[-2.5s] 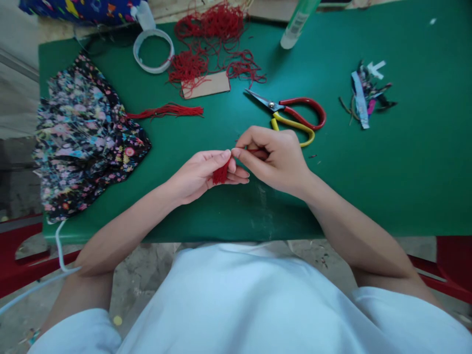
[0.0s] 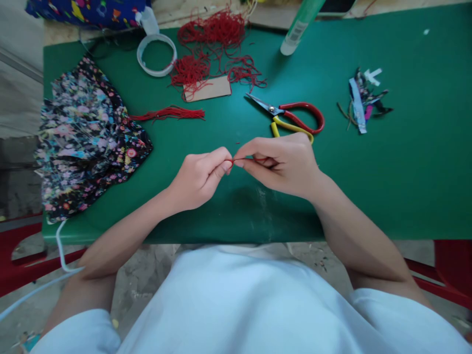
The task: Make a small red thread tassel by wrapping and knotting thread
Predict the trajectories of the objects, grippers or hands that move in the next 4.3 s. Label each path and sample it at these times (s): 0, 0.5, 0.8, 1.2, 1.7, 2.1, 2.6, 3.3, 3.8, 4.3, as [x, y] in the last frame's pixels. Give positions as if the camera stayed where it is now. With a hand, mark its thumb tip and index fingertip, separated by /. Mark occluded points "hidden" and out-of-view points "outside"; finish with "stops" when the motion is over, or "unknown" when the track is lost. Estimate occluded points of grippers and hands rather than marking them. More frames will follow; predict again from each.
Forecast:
small red thread tassel bundle: [231, 161] [227, 164] [228, 168] [234, 165] [224, 162] [228, 154] [220, 161] [224, 162] [231, 161] [230, 172]
left hand: [233, 161]/[227, 175] [227, 168]/[221, 180] [235, 160]/[232, 176] [242, 160]/[233, 176] [235, 150]/[234, 163] [234, 160]/[240, 169] [229, 144]/[229, 146] [228, 142]/[220, 158] [229, 148]/[223, 154] [241, 153]/[231, 158]
right hand: [237, 160]/[238, 164] [238, 165]/[232, 168] [240, 164]/[238, 166] [239, 157]/[238, 162] [231, 152]/[226, 156] [229, 151]/[231, 156] [236, 145]/[239, 155] [240, 145]/[240, 151] [241, 136]/[241, 145] [239, 144]/[248, 141]

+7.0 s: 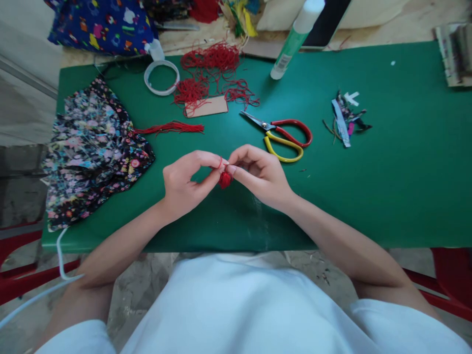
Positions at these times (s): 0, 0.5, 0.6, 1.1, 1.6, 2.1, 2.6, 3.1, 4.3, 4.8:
small red thread tassel bundle: [226, 179] [225, 181] [224, 181] [223, 176] [224, 176] [226, 179] [224, 174] [218, 184] [218, 180] [216, 174]
left hand: [223, 167]/[222, 168] [224, 169]/[223, 169] [224, 168]/[224, 168] [225, 165]/[224, 168] [224, 164]/[222, 168] [225, 166]/[222, 168] [224, 166]/[221, 164] [227, 168]/[222, 168] [233, 164]/[222, 165] [222, 152]/[211, 159]
right hand: [225, 169]/[227, 168] [223, 175]/[223, 169] [223, 174]/[222, 169] [227, 169]/[226, 173] [228, 167]/[226, 173] [231, 169]/[228, 176] [234, 166]/[231, 174] [228, 169]/[237, 168] [253, 168]/[255, 183] [251, 176]/[251, 191]

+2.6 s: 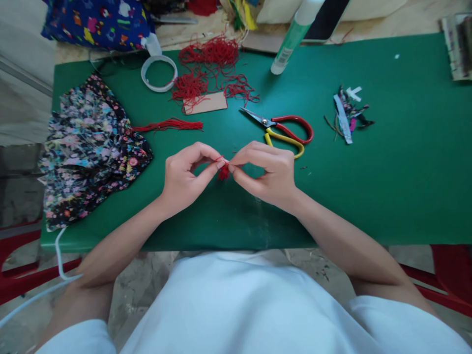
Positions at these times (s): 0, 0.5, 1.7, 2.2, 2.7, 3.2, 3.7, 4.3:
small red thread tassel bundle: [223, 172] [217, 182] [217, 179] [215, 172] [216, 168] [226, 173] [226, 170] [231, 178]
left hand: [223, 164]/[220, 162] [226, 166]/[221, 166] [233, 161]/[221, 163] [221, 149]/[210, 157] [209, 143]/[198, 154] [221, 149]/[206, 157] [219, 156]/[209, 166] [232, 169]/[230, 173]
right hand: [234, 164]/[231, 172] [227, 167]/[237, 166] [253, 166]/[255, 181] [251, 174]/[251, 189] [250, 175]/[252, 191] [252, 172]/[260, 183] [253, 169]/[264, 192] [256, 173]/[258, 187]

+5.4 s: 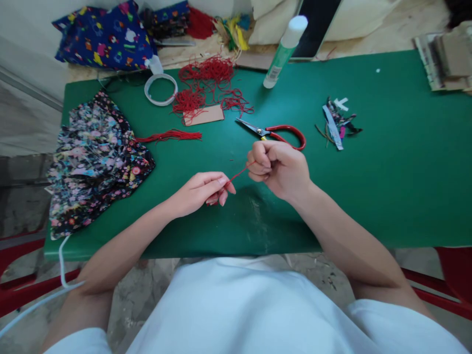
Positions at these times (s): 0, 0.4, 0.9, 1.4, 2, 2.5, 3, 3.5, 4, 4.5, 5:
small red thread tassel bundle: [221, 191] [211, 194] [210, 193] [220, 179] [214, 160] [206, 153] [207, 158] stops
left hand: [235, 176]/[233, 193] [224, 169]/[227, 180] [222, 175]/[230, 179] [230, 171]/[231, 188] [222, 139]/[214, 162] [213, 141]/[206, 159] [215, 142]/[210, 164] stops
right hand: [261, 164]/[269, 164] [228, 175]/[218, 169] [232, 160]/[247, 171] [237, 140]/[250, 151] [226, 124]/[235, 128] [219, 63]/[217, 66] [207, 71]/[207, 75] [215, 64]/[211, 69] [224, 97]/[229, 99] [207, 73]/[208, 76] [210, 58]/[209, 64]

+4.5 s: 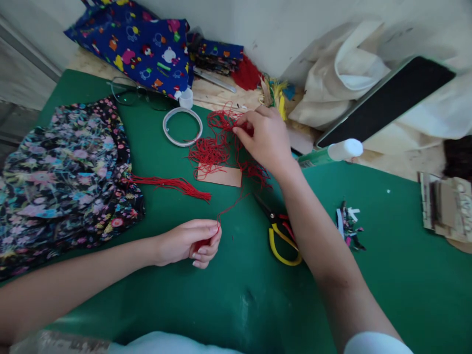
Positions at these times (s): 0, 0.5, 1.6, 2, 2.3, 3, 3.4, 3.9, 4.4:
single red thread strand: hidden [256, 127] [344, 40] [301, 63] [307, 62] [299, 66] [255, 119] [310, 87] [268, 232]
right hand: [237, 128]/[236, 130] [247, 118]/[243, 122] unknown

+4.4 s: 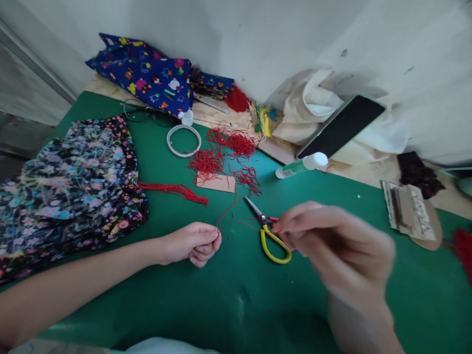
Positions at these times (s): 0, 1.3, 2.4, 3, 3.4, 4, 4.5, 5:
small red thread tassel bundle: [210, 242] [221, 247] [223, 251] [224, 252] [224, 252] [223, 251] [219, 238] [218, 242]
single red thread strand: [257, 222] [232, 237] [230, 244] [229, 244] [230, 246] [232, 239] [237, 229] [229, 244]
left hand: [224, 231]/[212, 247] [225, 248]/[219, 269] [226, 257]/[222, 275] [227, 258]/[222, 276] [228, 256]/[215, 277] [230, 248]/[208, 261] [224, 233]/[209, 250] [223, 240]/[208, 251]
right hand: [295, 228]/[291, 232] [225, 243]/[222, 252] [233, 252]/[235, 268] [233, 250]/[235, 267] [232, 252]/[237, 268] [236, 236]/[234, 250] [246, 239]/[244, 240] [233, 256]/[230, 258]

